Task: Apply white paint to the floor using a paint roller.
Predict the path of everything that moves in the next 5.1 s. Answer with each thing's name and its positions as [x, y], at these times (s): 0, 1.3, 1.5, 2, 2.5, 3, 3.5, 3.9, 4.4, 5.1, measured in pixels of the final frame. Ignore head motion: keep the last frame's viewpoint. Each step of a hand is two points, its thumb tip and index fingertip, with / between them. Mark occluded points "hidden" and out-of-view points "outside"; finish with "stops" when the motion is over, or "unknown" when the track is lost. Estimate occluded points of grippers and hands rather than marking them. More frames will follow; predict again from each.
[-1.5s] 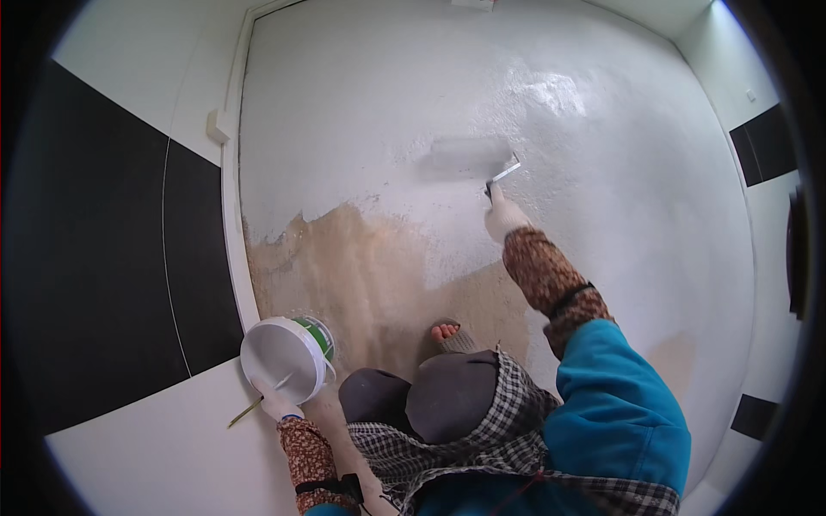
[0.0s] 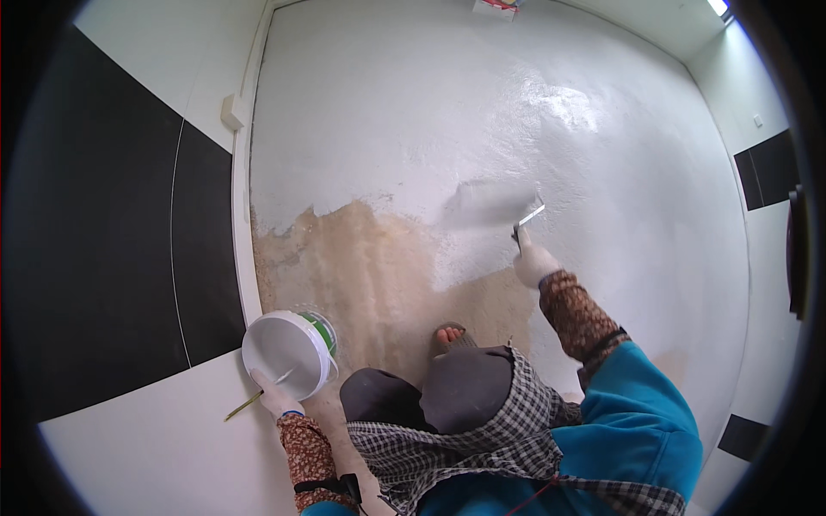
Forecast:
paint roller with black handle: [498, 201] [473, 217] [470, 255] [424, 101] [441, 218] [401, 122] [429, 262] stops
white paint bucket with green label: [290, 355] [292, 355] [292, 357] [289, 362] [294, 357] [294, 356] [293, 349] [286, 341] [273, 332] [289, 337]
thin yellow-green paintbrush: [256, 397] [258, 398] [259, 399] [257, 401] [262, 398] [262, 398] [261, 390] [255, 381] [232, 390] [258, 376]
left hand: [252, 370]/[272, 377] [255, 371]/[273, 377] [255, 370]/[273, 377] [252, 373]/[271, 380] [255, 370]/[275, 376] [256, 370]/[273, 375] [254, 365]/[273, 368] [258, 359]/[269, 363] [255, 338]/[267, 339] [251, 358]/[271, 362]
right hand: [522, 256]/[524, 229] [499, 285]/[502, 247] [499, 323]/[503, 287] [438, 141]/[440, 129] [477, 287]/[475, 252] [418, 170]/[417, 148] [454, 339]/[475, 295] [445, 327]/[445, 322] [421, 326]/[426, 320] [447, 327]/[449, 323]

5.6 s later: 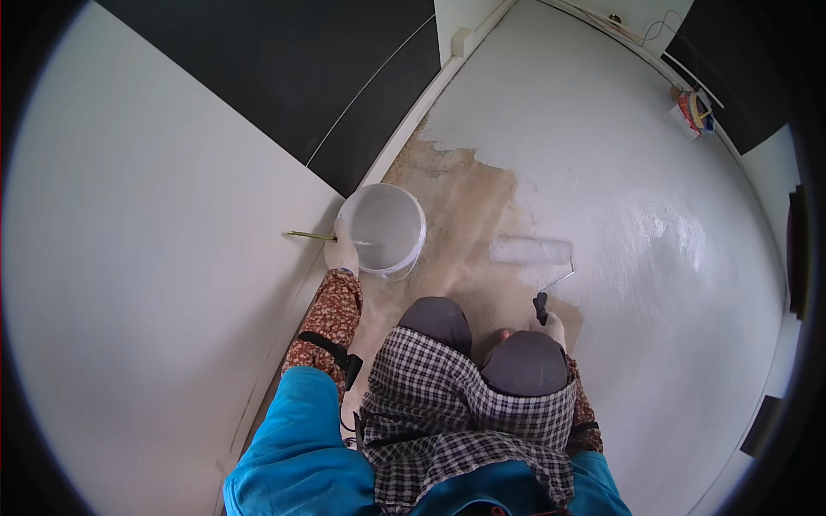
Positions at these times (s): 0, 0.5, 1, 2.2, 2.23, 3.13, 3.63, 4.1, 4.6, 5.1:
paint roller with black handle: [532, 250] [526, 225] [496, 219] [403, 246] [400, 245] [391, 254] [398, 242] [377, 265] [379, 268] [453, 261]
white paint bucket with green label: [382, 230] [384, 240] [381, 258] [380, 283] [380, 281] [383, 279] [371, 285] [371, 290] [368, 293] [346, 316]
thin yellow-green paintbrush: [329, 239] [334, 257] [329, 274] [332, 278] [331, 276] [331, 273] [319, 288] [321, 292] [323, 293] [301, 320]
left hand: [337, 219]/[344, 231] [340, 234]/[347, 252] [337, 250]/[340, 267] [343, 273]/[342, 277] [344, 273]/[342, 277] [346, 267]/[343, 278] [332, 279]/[339, 288] [334, 285]/[342, 289] [333, 287]/[343, 290] [305, 309]/[318, 309]
right hand: [535, 321]/[539, 323] [543, 302]/[544, 308] [525, 293]/[527, 299] [483, 298]/[492, 289] [482, 297]/[490, 289] [481, 294]/[482, 287] [472, 308]/[481, 297] [435, 350]/[446, 358] [434, 371]/[439, 388] [469, 324]/[468, 337]

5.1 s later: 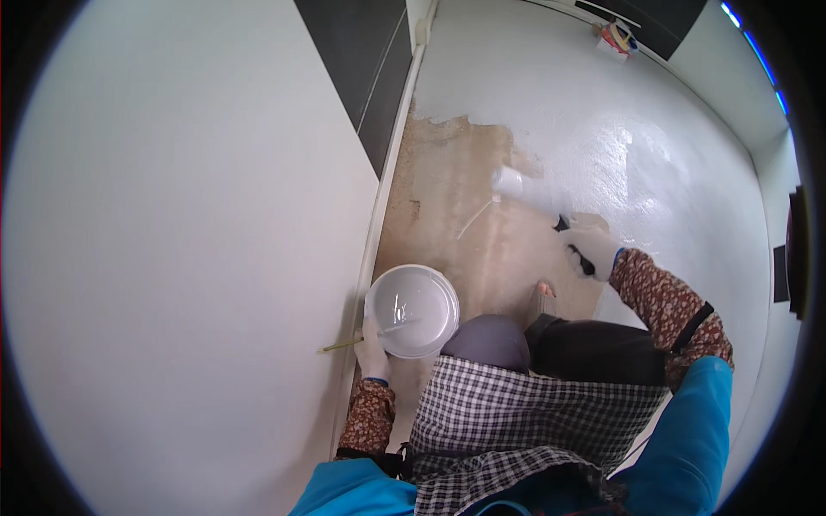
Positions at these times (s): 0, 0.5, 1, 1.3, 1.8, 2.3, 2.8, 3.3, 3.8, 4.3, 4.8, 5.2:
paint roller with black handle: [527, 190] [501, 226] [505, 109] [490, 145] [466, 243] [458, 121] [452, 90] [440, 143] [425, 199] [424, 164] [430, 137] [440, 82]
white paint bucket with green label: [413, 311] [407, 332] [408, 344] [410, 340] [412, 331] [410, 335] [412, 348] [413, 339] [411, 299] [392, 331] [392, 340] [394, 353]
thin yellow-green paintbrush: [364, 338] [361, 363] [361, 378] [363, 373] [365, 365] [364, 368] [364, 386] [365, 372] [366, 329] [352, 364] [352, 375] [353, 390]
left hand: [368, 321]/[375, 320] [357, 341]/[369, 338] [355, 355]/[365, 352] [359, 353]/[367, 350] [361, 341]/[374, 337] [363, 346]/[372, 345] [358, 364]/[368, 361] [364, 346]/[374, 347] [363, 304]/[370, 313] [348, 342]/[357, 339] [370, 351]/[353, 353] [359, 365]/[354, 368]
right hand: [563, 238]/[570, 247] [493, 282]/[503, 287] [502, 141]/[502, 146] [497, 194]/[500, 199] [485, 301]/[497, 303] [455, 163]/[450, 165] [455, 118]/[456, 125] [456, 210]/[457, 201] [442, 245]/[445, 252] [425, 205]/[424, 210] [423, 173]/[423, 177] [437, 108]/[436, 113]

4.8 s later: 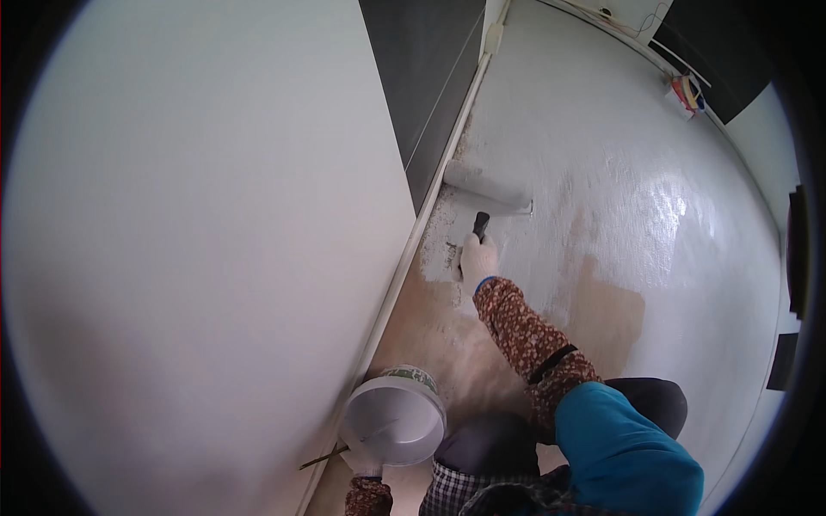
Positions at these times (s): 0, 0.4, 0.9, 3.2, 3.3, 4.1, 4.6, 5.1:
paint roller with black handle: [488, 187] [509, 110] [479, 214] [516, 88] [516, 91] [466, 288] [480, 257] [491, 254]
white paint bucket with green label: [394, 417] [392, 424] [394, 419] [387, 434] [387, 433] [398, 411] stops
thin yellow-green paintbrush: [343, 449] [341, 457] [343, 452] [334, 467] [334, 466] [348, 438] stops
left hand: [367, 428]/[347, 421] [352, 435]/[345, 431] [339, 430]/[347, 418] [336, 442]/[346, 433] [336, 443]/[347, 434] [347, 419]/[352, 409] stops
right hand: [469, 234]/[468, 239] [498, 142]/[496, 148] [476, 285]/[478, 281] [498, 133]/[499, 134] [498, 133]/[499, 134] [473, 351]/[477, 348] [474, 321]/[482, 322] [487, 319]/[495, 319]

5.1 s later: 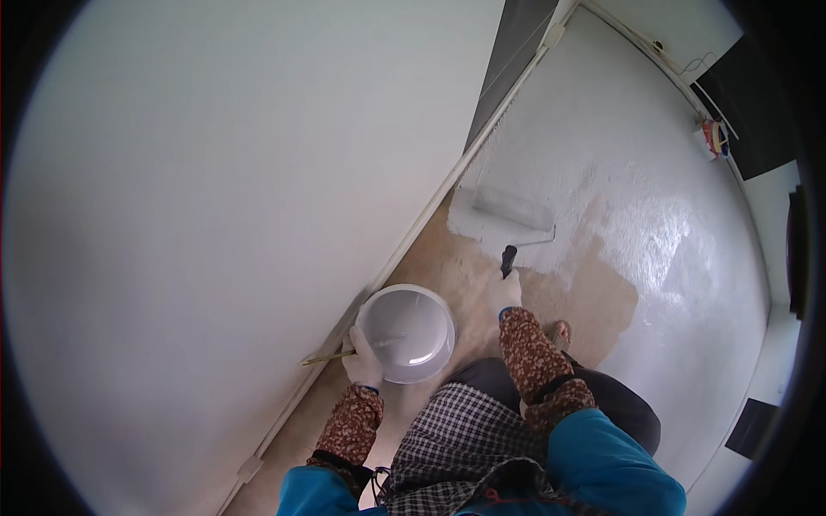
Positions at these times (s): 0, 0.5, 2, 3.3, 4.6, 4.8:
paint roller with black handle: [514, 209] [515, 208] [532, 222] [561, 290] [598, 267] [613, 204]
white paint bucket with green label: [405, 334] [405, 334] [393, 332] [394, 340] [376, 350] [372, 353]
thin yellow-green paintbrush: [350, 352] [349, 352] [342, 350] [341, 356] [325, 368] [321, 372]
left hand: [353, 328]/[359, 328] [353, 327]/[361, 326] [343, 328]/[353, 324] [347, 333]/[355, 331] [329, 344]/[337, 337] [324, 348]/[333, 343]
right hand: [499, 265]/[505, 270] [502, 265]/[506, 270] [512, 276]/[511, 281] [566, 350]/[569, 329] [592, 331]/[602, 308] [608, 256]/[613, 241]

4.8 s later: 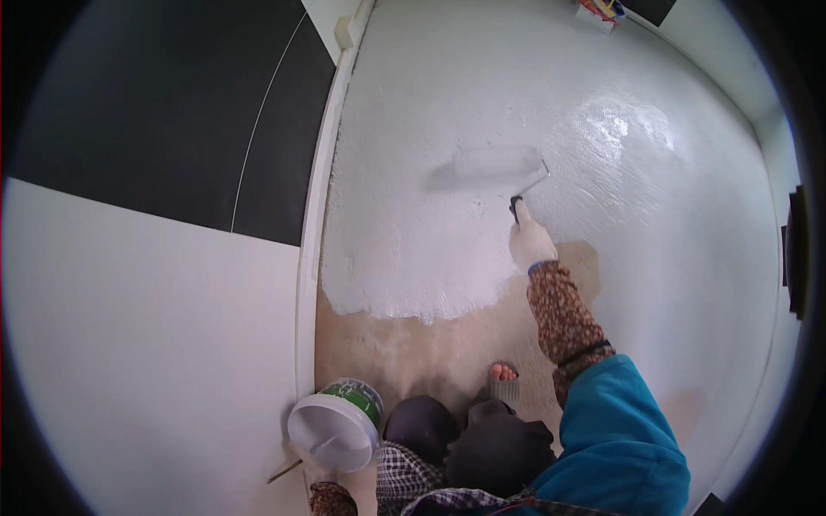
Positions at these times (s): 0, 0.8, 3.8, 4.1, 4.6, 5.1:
paint roller with black handle: [498, 163] [505, 252] [519, 183] [529, 235] [506, 231] [495, 202]
right hand: [519, 229]/[521, 204] [521, 337]/[529, 302] [559, 261]/[555, 224] [564, 312]/[565, 276] [541, 313]/[542, 272] [526, 275]/[527, 243]

